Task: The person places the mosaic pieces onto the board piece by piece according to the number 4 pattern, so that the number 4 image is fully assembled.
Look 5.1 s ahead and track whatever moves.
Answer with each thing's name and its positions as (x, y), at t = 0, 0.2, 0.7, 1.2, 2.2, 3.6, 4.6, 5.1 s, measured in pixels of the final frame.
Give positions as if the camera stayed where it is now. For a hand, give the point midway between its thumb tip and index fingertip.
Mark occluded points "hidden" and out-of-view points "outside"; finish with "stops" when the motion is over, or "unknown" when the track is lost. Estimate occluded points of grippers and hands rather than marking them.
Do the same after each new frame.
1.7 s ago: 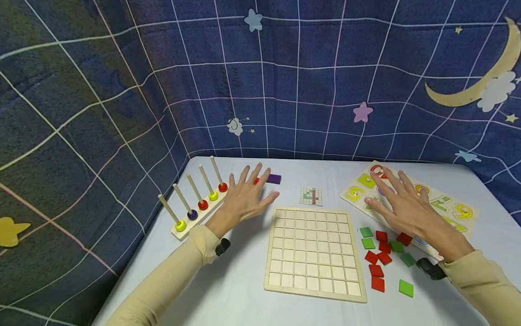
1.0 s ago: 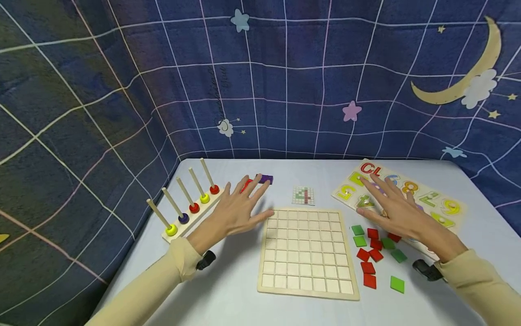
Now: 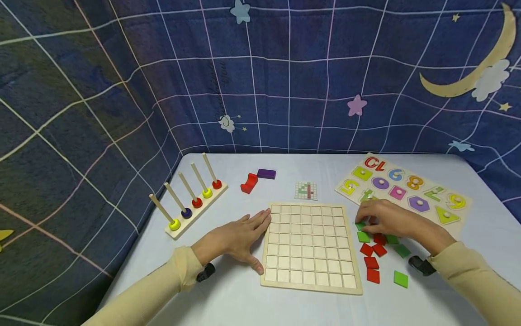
dark green square mosaic tile: (361, 225) (360, 226) (352, 218) (324, 209) (316, 210) stops
dark green square mosaic tile: (401, 250) (401, 250) (401, 250) (401, 250) (401, 250) (401, 250) (400, 250) (373, 237)
right hand: (351, 228) (350, 228) (342, 221) (315, 211) (311, 212) (370, 237) (392, 255) (366, 240)

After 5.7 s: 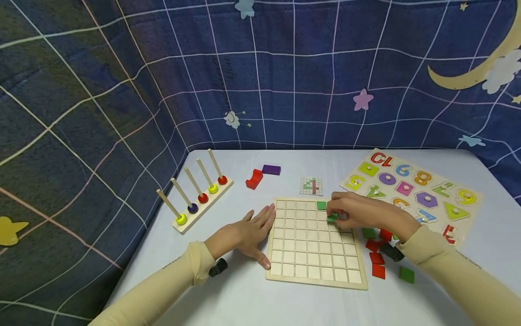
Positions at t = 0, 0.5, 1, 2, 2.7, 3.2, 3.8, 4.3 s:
dark green square mosaic tile: (332, 218) (313, 214) stops
light green square mosaic tile: (370, 233) (370, 233) (370, 233) (370, 233) (370, 232) (371, 232) (349, 226) (311, 223)
right hand: (327, 221) (307, 217) (307, 218) (328, 221) (359, 237) (362, 238) (343, 230) (306, 225)

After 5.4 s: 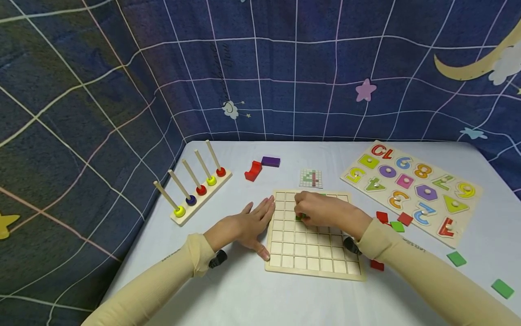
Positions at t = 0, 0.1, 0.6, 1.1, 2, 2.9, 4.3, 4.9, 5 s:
light green square mosaic tile: (397, 226) (397, 226) (397, 226) (397, 226) (401, 227) (329, 219) (288, 225) stops
right hand: (297, 220) (297, 220) (318, 213) (360, 220) (385, 234) (322, 223) (281, 227) (296, 231) (304, 231)

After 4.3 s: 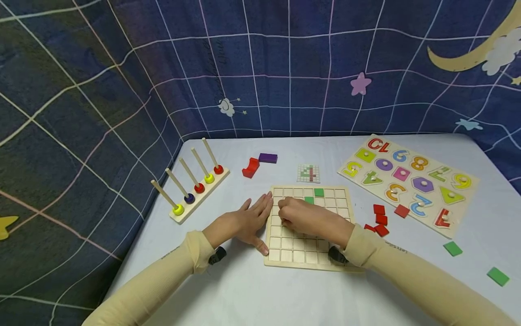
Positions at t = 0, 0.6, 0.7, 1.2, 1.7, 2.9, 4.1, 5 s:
dark green square mosaic tile: (453, 248) (453, 248) (453, 248) hidden hidden (447, 245) (335, 220) (290, 231)
right hand: (279, 222) (294, 226) (302, 226) (342, 233) (396, 240) (438, 248) (329, 222) (284, 233)

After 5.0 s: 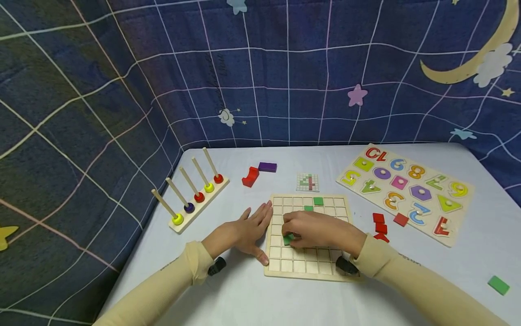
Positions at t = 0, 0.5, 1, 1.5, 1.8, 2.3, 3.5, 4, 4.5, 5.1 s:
light green square mosaic tile: (403, 265) (403, 265) (403, 265) (403, 265) (403, 265) (403, 265) (402, 266) (392, 260) (357, 247) (312, 241)
right hand: (284, 241) (283, 244) (283, 245) (292, 240) (310, 237) (348, 243) (395, 272) (385, 266) (352, 252) (309, 243)

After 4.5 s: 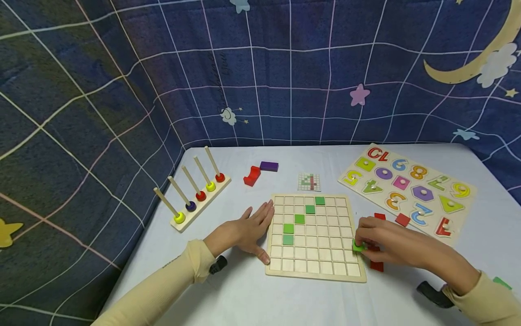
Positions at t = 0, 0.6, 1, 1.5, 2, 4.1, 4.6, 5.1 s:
light green square mosaic tile: (358, 247) (313, 240) (300, 240) stops
dark green square mosaic tile: (502, 283) (502, 283) (502, 283) (502, 283) (502, 283) hidden hidden (466, 266)
right hand: (353, 252) (310, 242) (297, 244) (296, 244) (302, 243) unknown

